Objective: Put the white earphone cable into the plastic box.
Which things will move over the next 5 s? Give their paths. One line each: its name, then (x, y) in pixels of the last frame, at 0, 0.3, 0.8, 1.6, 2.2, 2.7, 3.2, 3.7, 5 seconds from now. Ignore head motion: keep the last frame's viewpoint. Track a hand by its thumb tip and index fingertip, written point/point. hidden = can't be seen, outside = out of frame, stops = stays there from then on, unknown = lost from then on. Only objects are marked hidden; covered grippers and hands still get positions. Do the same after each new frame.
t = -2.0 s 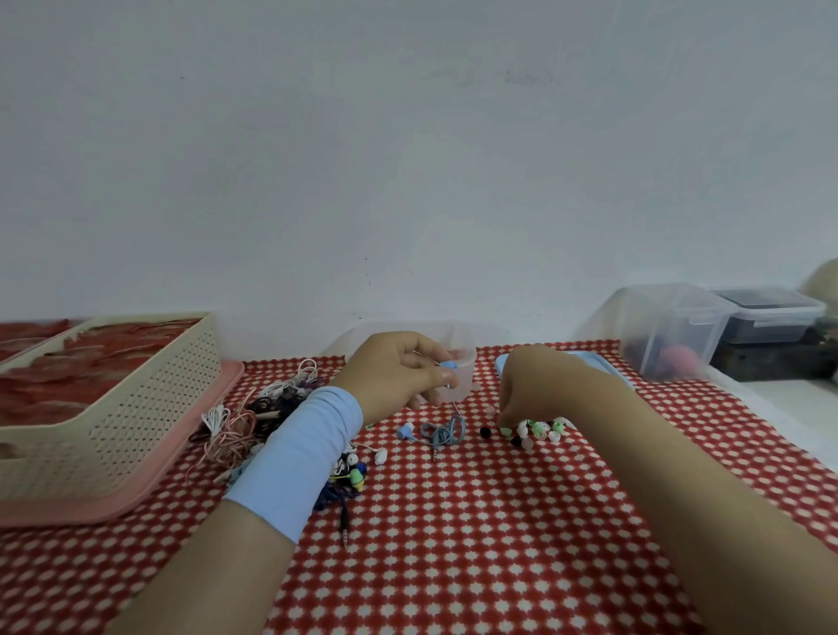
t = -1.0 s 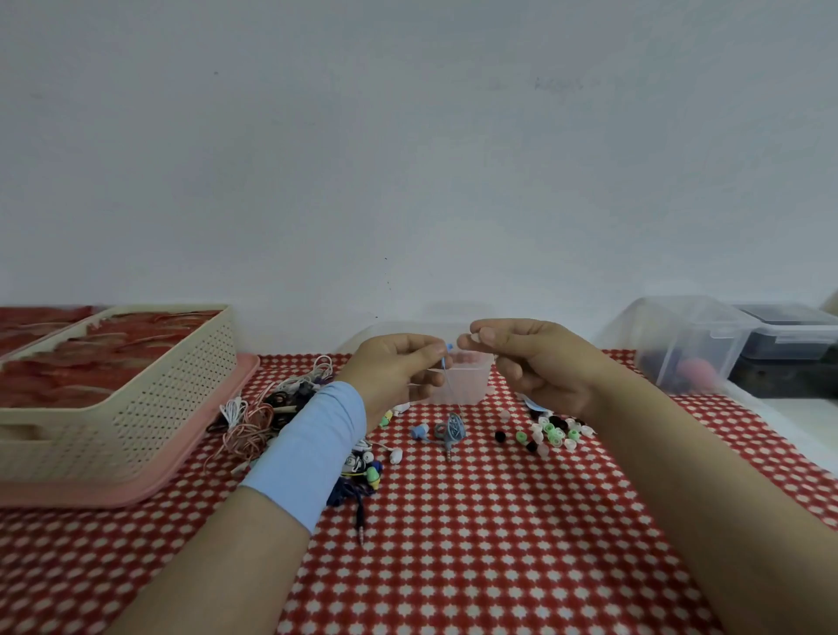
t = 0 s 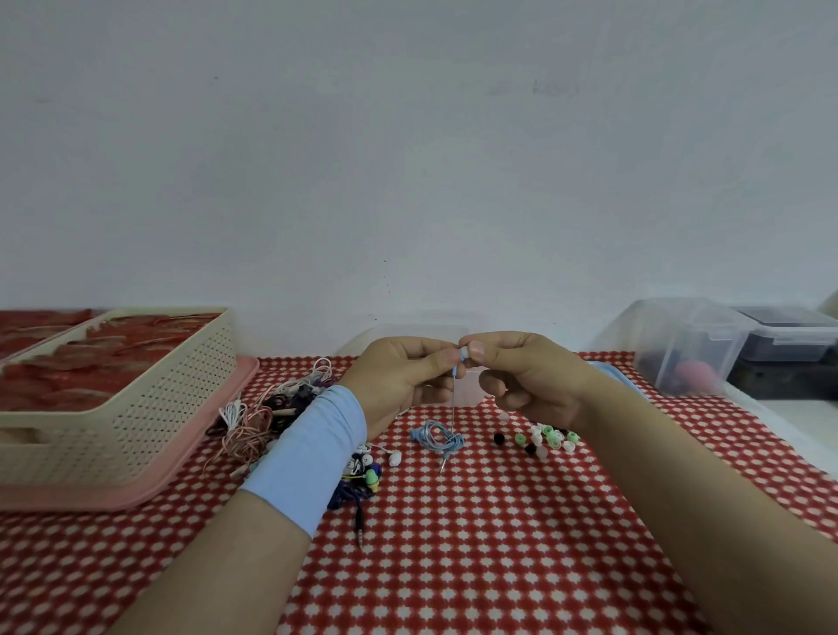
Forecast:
light blue earphone cable: (443, 436) (450, 434) (463, 422) (452, 428) (453, 434) (451, 439) (444, 432) (445, 429) (452, 452)
left hand: (454, 356)/(466, 360) (465, 355)/(473, 360) (460, 340)/(473, 341) (460, 344)/(467, 344) (453, 350)/(465, 350) (453, 350)/(466, 355) (451, 351)/(463, 358) (446, 346)/(449, 335) (457, 370)/(465, 369)
right hand: (466, 352)/(450, 358) (469, 352)/(457, 359) (479, 335)/(466, 332) (476, 344)/(459, 344) (469, 345)/(453, 348) (464, 345)/(454, 346) (460, 351)/(455, 347) (457, 341)/(451, 347) (468, 363)/(462, 370)

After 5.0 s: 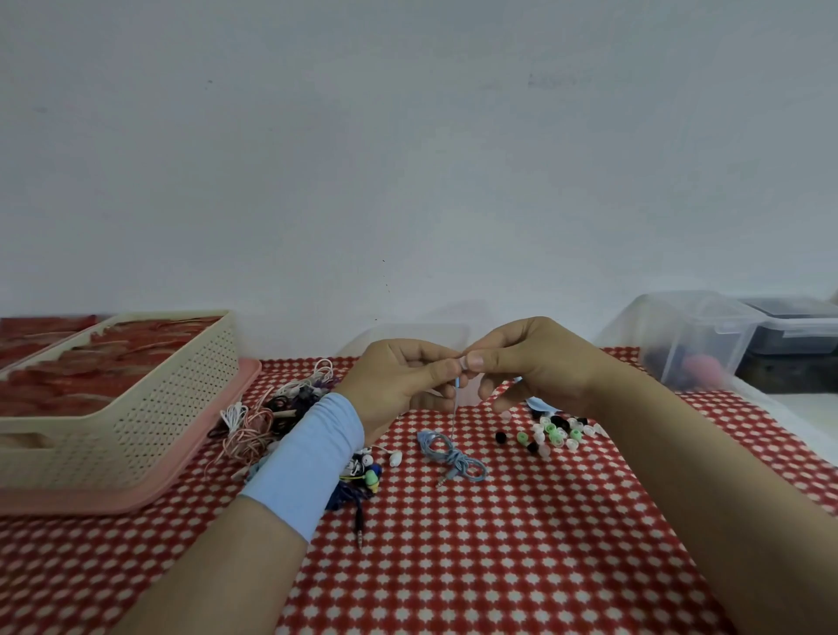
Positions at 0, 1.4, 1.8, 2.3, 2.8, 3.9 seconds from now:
right hand: (466, 362)/(460, 368) (482, 374)/(479, 375) (473, 368)/(464, 368) (459, 370)/(443, 365) (457, 376)/(446, 379) (460, 374)/(451, 378)

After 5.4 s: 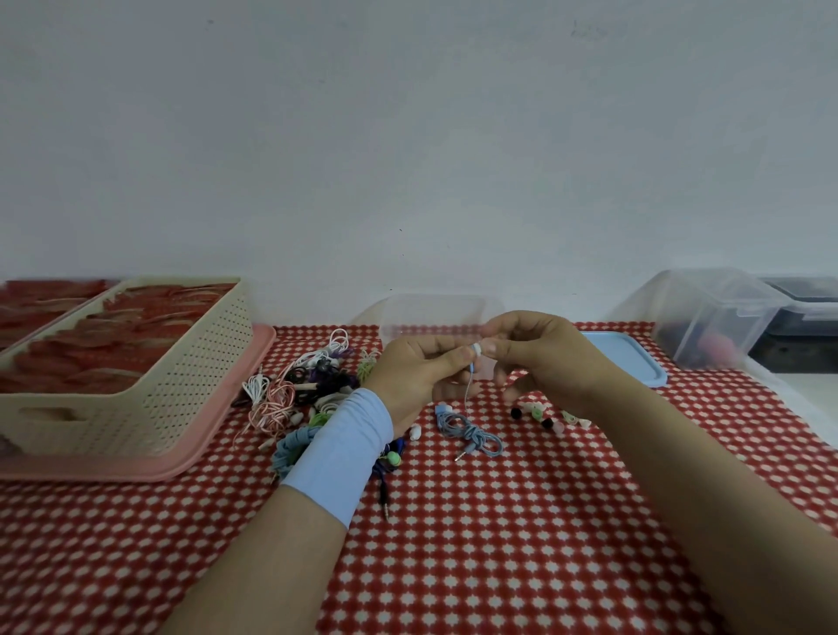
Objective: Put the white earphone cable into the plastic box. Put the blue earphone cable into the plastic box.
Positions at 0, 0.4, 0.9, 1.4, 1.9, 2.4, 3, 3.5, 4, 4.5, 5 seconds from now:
light blue earphone cable: (469, 432) (468, 431) (468, 431) (466, 429) (467, 428) (468, 429) (469, 431) (469, 432) (462, 431) (459, 345) (415, 338)
left hand: (472, 355)/(481, 355) (465, 347)/(475, 348) (466, 356)/(470, 343) (466, 353)/(469, 348) (467, 355)/(470, 347) (468, 358)/(474, 353) (471, 372)/(476, 367) (468, 362)/(468, 356) (438, 418)/(449, 405) (435, 344)/(434, 335) (397, 322)/(394, 328)
right hand: (481, 350)/(480, 344) (478, 347)/(468, 343) (474, 350)/(470, 352) (478, 348)/(473, 340) (476, 347)/(476, 348) (480, 348)/(469, 353) (475, 365)/(471, 369) (478, 354)/(472, 359) (478, 425)/(463, 409) (466, 360)/(465, 340) (421, 328)/(425, 319)

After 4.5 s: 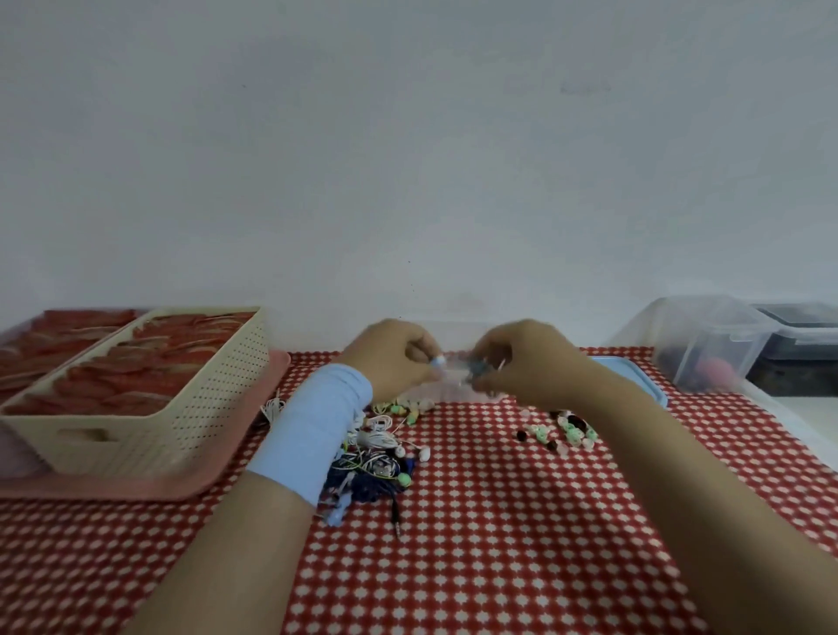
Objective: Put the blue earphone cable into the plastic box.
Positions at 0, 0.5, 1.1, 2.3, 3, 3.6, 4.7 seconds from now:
light blue earphone cable: (465, 369) (424, 363) hidden hidden hidden hidden hidden
white earphone cable: hidden hidden hidden (405, 394) (448, 396) (478, 359) (485, 426)
yellow earphone cable: (399, 411) (399, 411) (396, 405) (394, 424) (461, 435) (474, 425) hidden
left hand: (443, 369)/(442, 360) (406, 348)/(404, 354) (387, 410)/(400, 395) (404, 385)/(410, 395) (483, 347)/(464, 368) (481, 415)/(477, 380) (509, 403)/(501, 381)
right hand: (472, 384)/(471, 365) (429, 354)/(433, 345) (435, 408)/(398, 397) (418, 355)/(416, 375) (472, 379)/(461, 366) (505, 357)/(496, 359) (493, 389)/(493, 364)

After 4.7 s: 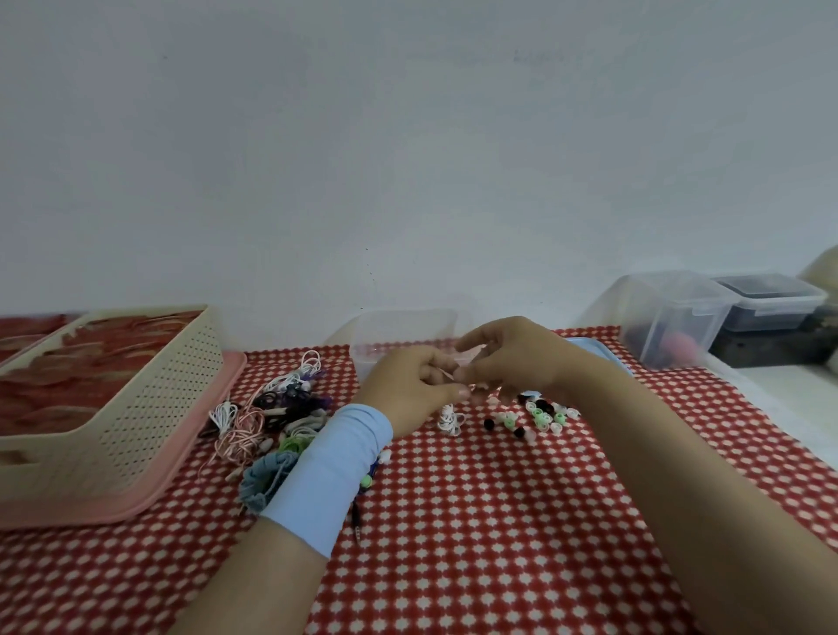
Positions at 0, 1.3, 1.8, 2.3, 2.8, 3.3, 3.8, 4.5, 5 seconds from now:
white earphone cable: (450, 418) (455, 427) (423, 420) (437, 413) (433, 418) (428, 405) (425, 408) (424, 423) (445, 401)
left hand: (473, 392)/(465, 369) (458, 389)/(459, 381) (455, 373)/(462, 366) (448, 369)/(451, 363) (446, 371)/(452, 368) (442, 367)/(444, 353) (439, 364)/(436, 356) (444, 381)/(441, 373) (443, 370)/(437, 360)
right hand: (456, 379)/(457, 352) (485, 391)/(485, 391) (460, 377)/(456, 371) (457, 357)/(447, 357) (453, 364)/(436, 368) (451, 356)/(443, 352) (454, 352)/(439, 353) (449, 376)/(443, 379) (449, 402)/(440, 387)

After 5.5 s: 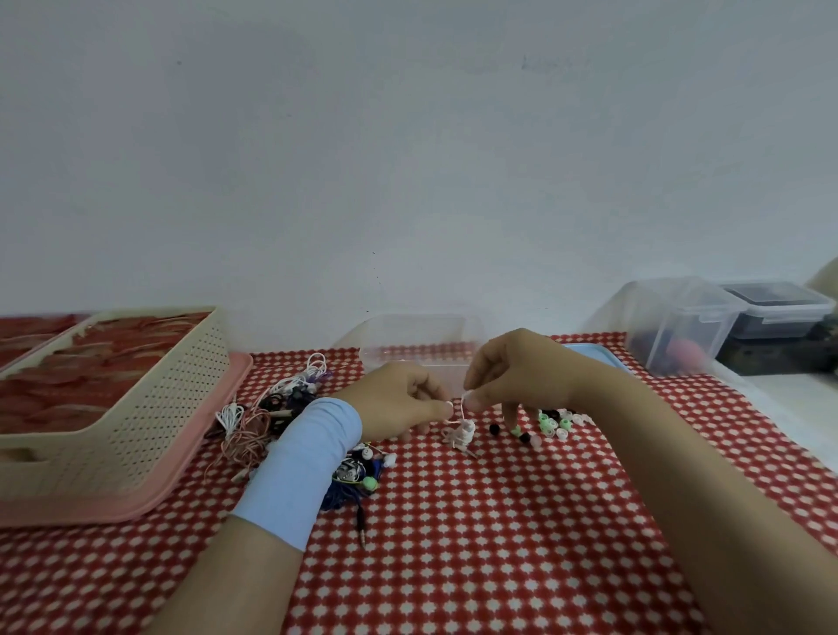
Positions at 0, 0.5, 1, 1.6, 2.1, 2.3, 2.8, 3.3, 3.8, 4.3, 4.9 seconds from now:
white earphone cable: (461, 431) (457, 421) (461, 423) (444, 405) (445, 408) (445, 413) (442, 418) (444, 411) (441, 407) (444, 422) (450, 396)
left hand: (452, 406)/(452, 403) (451, 384)/(455, 379) (456, 381)/(457, 377) (445, 368)/(450, 362) (442, 369)/(450, 367) (441, 371)/(453, 366) (442, 373)/(450, 370) (440, 370)/(445, 368) (442, 366)/(448, 362) (442, 378)/(450, 371) (444, 354)/(452, 352)
right hand: (467, 404)/(469, 390) (503, 394)/(497, 388) (493, 419)/(495, 420) (464, 358)/(455, 368) (458, 363)/(447, 364) (462, 366)/(445, 368) (453, 369)/(447, 369) (447, 372)/(445, 362) (459, 354)/(442, 353) (454, 375)/(440, 371) (460, 340)/(448, 343)

